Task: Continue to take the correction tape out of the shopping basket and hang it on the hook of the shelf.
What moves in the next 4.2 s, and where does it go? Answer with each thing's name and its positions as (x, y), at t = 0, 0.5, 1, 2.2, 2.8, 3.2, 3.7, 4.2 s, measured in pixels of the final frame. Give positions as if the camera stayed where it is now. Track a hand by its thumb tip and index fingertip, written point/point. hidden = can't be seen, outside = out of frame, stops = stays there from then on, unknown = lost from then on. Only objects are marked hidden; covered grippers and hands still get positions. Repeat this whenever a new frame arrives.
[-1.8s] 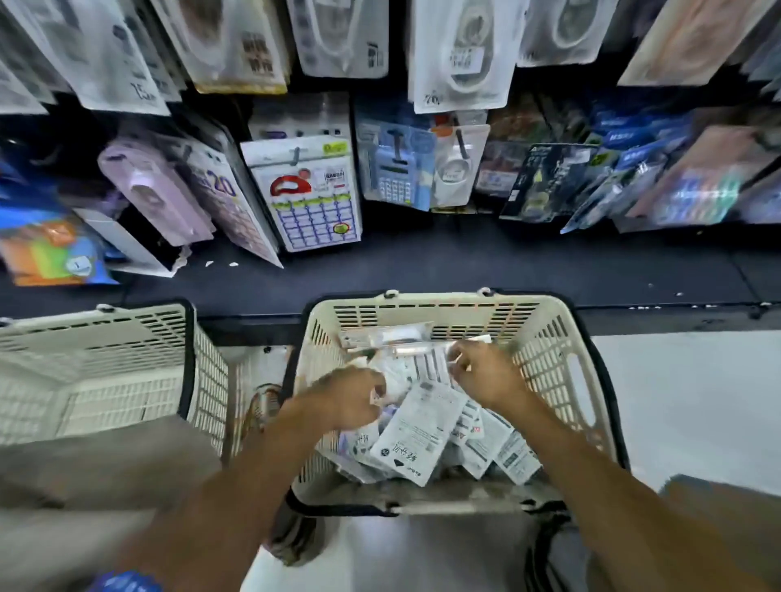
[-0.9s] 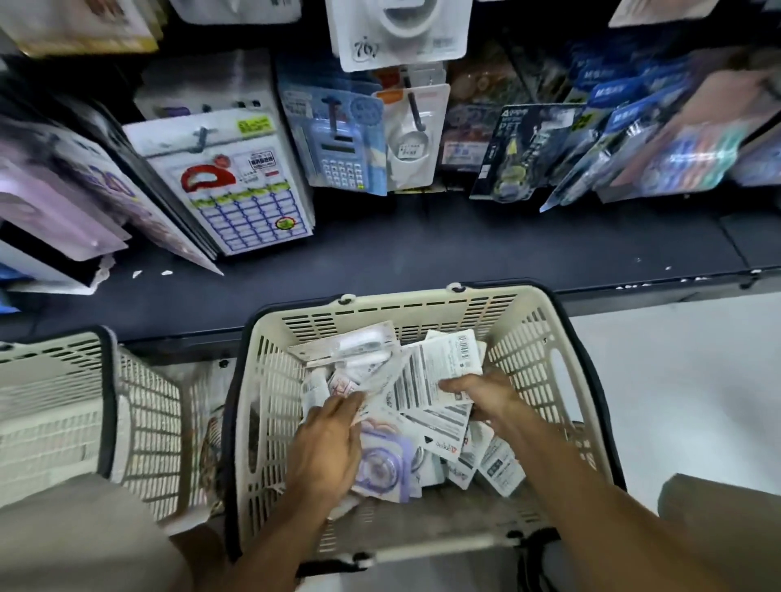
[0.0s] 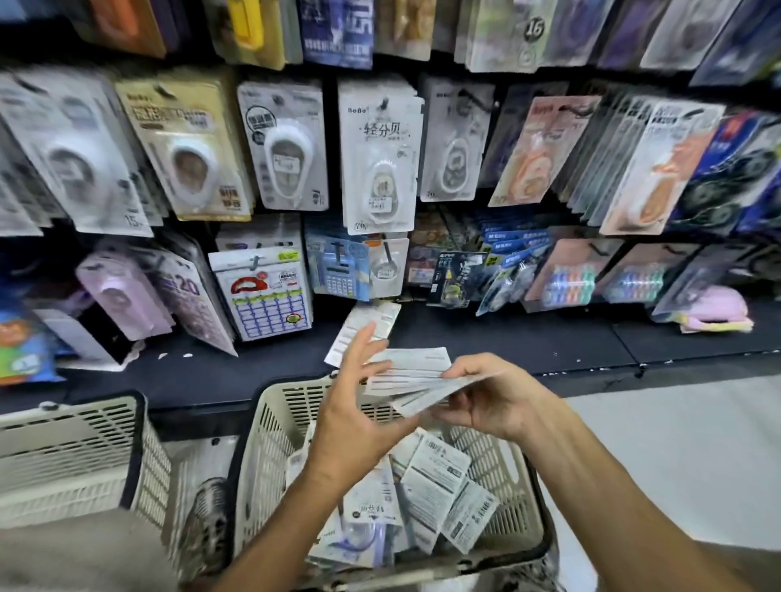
green correction tape pack: (362, 332) (362, 332) (350, 330) (330, 321) (420, 253) (553, 160) (585, 175) (580, 105)
green correction tape pack: (430, 391) (292, 373) (292, 375) (253, 384) (317, 250) (343, 159) (415, 151) (503, 141)
light blue correction tape pack: (406, 364) (343, 412) (301, 426) (269, 434) (273, 250) (337, 277) (408, 263) (416, 192)
left hand: (431, 427)/(396, 341) (320, 388)/(300, 376) (309, 397)/(289, 384) (278, 398)/(253, 390) (345, 276)/(317, 248) (376, 192)/(346, 154) (442, 183)/(414, 151) (441, 179)/(417, 148)
right hand: (438, 393)/(427, 386) (389, 345)/(384, 340) (382, 350)/(361, 336) (348, 335)/(337, 324) (433, 216)/(437, 236) (595, 136)/(576, 151) (628, 157)/(618, 157) (532, 138)/(533, 131)

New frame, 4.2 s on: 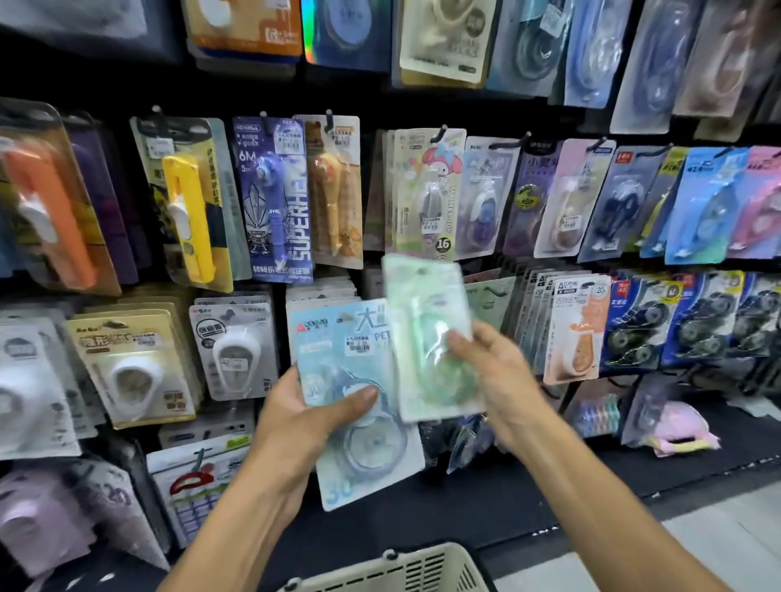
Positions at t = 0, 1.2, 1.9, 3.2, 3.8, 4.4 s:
green correction tape pack: (432, 337) (451, 345) (451, 345) hidden hidden hidden
light blue correction tape pack: (356, 400) (511, 339) (441, 409) stops
left hand: (374, 402)/(354, 359) (366, 393)/(351, 339) outside/(363, 574) outside outside outside
right hand: (456, 335)/(458, 322) (527, 352)/(537, 330) (436, 505)/(430, 493) outside outside outside

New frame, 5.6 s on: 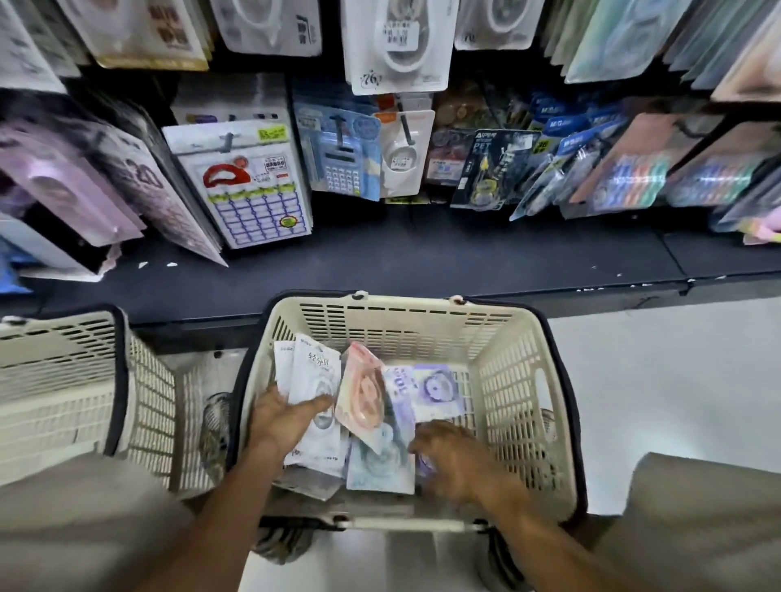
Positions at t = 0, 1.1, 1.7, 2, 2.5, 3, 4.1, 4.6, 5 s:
pink correction tape pack: (362, 393) (414, 397) (587, 27) outside outside outside hidden hidden hidden
light blue correction tape pack: (381, 461) (432, 471) (489, 210) (532, 129) (515, 39) (512, 65) (647, 46) (618, 45) (624, 25)
white correction tape pack: (315, 397) (327, 403) (465, 108) outside outside outside outside outside outside
white correction tape pack: (284, 372) (292, 383) (439, 285) (470, 245) (472, 220) (475, 235) (471, 214) (469, 217) (429, 182)
left hand: (334, 399)/(307, 383) (343, 410)/(322, 397) (579, 169)/(490, 179) (677, 77)/(579, 51) (681, 42)/outside (691, 12)/outside outside outside outside
right hand: (423, 466)/(413, 443) (422, 419)/(415, 405) (591, 67)/(570, 70) outside outside outside outside outside outside

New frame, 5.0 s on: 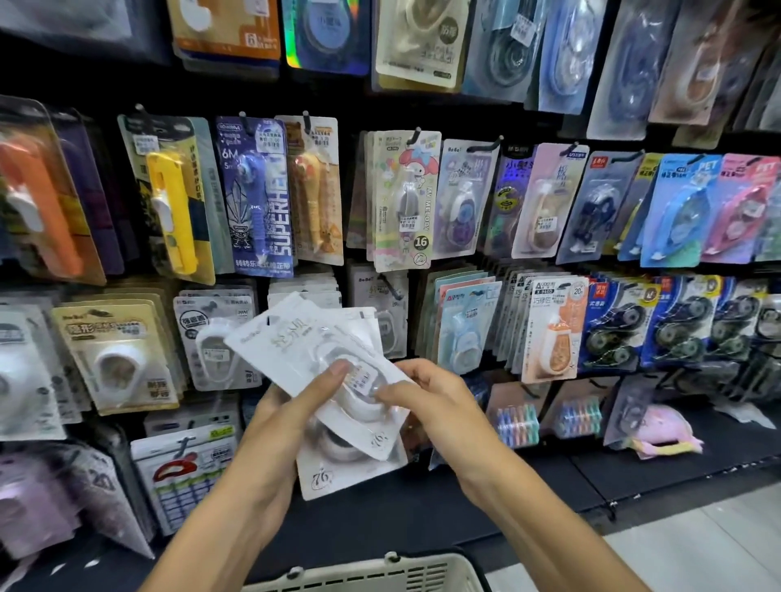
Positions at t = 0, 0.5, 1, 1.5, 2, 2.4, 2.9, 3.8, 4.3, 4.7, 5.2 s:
white correction tape pack: (327, 372) (424, 344) (352, 329) (352, 329) (352, 329) (352, 329) (352, 329) hidden hidden hidden hidden
white correction tape pack: (348, 452) (304, 392) (302, 392) (381, 354) (324, 396) (378, 353) (382, 357) (393, 298) stops
white correction tape pack: hidden (353, 310) (320, 306) (317, 381) (327, 379) (319, 344) stops
left hand: (357, 384)/(341, 359) (333, 385)/(319, 357) (341, 384)/(320, 359) (308, 379)/(299, 360) (340, 378)/(344, 355) (317, 374)/(324, 366) (311, 377)/(318, 370) outside outside outside outside
right hand: (373, 395)/(377, 380) (447, 364)/(453, 371) (391, 378)/(408, 374) (403, 356)/(408, 348) (362, 387)/(381, 348) (421, 343)/(429, 333) (419, 347)/(438, 330) outside outside outside outside

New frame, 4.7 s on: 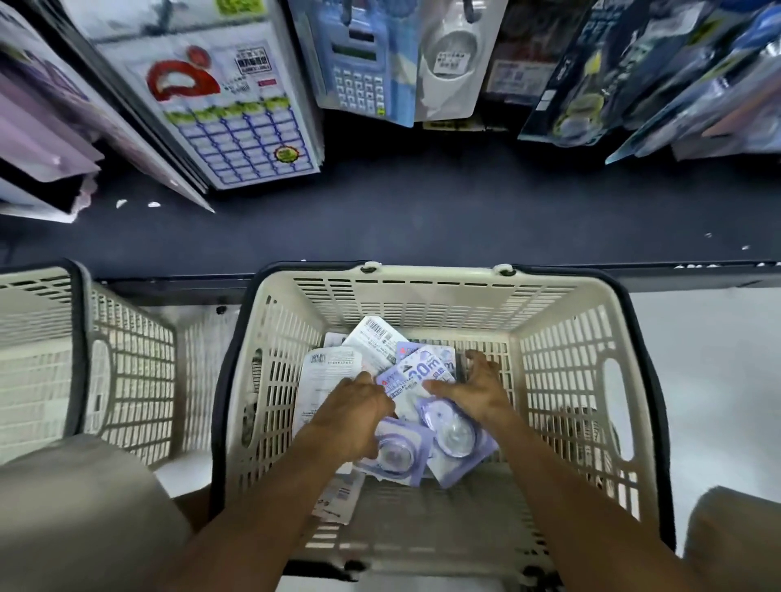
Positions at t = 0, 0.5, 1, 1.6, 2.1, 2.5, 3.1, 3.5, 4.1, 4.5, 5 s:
purple 30m correction tape pack: (437, 415) (412, 413) (357, 432) (420, 423) hidden hidden hidden hidden hidden hidden hidden
purple 30m correction tape pack: (437, 356) (405, 351) (423, 353) (448, 357) (647, 418) hidden hidden hidden hidden hidden hidden
purple 30m correction tape pack: (393, 450) (377, 456) (380, 482) (357, 382) (408, 107) hidden hidden hidden hidden hidden hidden
pink correction tape pack: hidden hidden hidden (365, 340) (336, 34) hidden hidden hidden hidden hidden hidden
left hand: (373, 439)/(383, 415) (342, 401)/(333, 367) (325, 369)/(318, 373) (328, 355)/(319, 350) (508, 170)/(475, 134) unknown
right hand: (425, 387)/(455, 363) (396, 423)/(390, 388) (339, 467)/(360, 363) (432, 415)/(425, 380) (730, 20)/(691, 115) unknown

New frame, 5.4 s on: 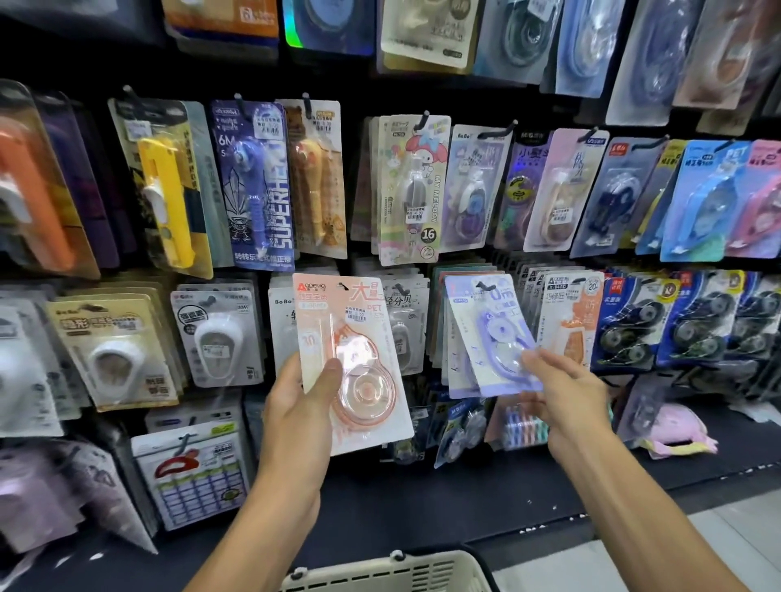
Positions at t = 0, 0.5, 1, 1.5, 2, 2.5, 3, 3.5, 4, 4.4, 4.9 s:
purple 30m correction tape pack: (492, 333) (499, 305) (499, 305) hidden hidden hidden hidden hidden hidden hidden hidden
pink correction tape pack: (353, 363) (445, 333) (511, 344) (473, 318) (457, 328) hidden hidden hidden hidden hidden hidden
beige shopping basket with black handles: (390, 574) (390, 574) (390, 574) (390, 574) (390, 574) (390, 574) outside outside stops
left hand: (334, 359)/(340, 341) (380, 371)/(380, 347) (328, 393)/(332, 342) (331, 397)/(337, 347) (316, 551)/(323, 517) outside outside outside outside outside outside
right hand: (518, 357)/(530, 349) (473, 361)/(475, 339) (530, 360)/(528, 344) (487, 336)/(489, 318) (419, 531)/(404, 522) outside outside outside outside outside outside

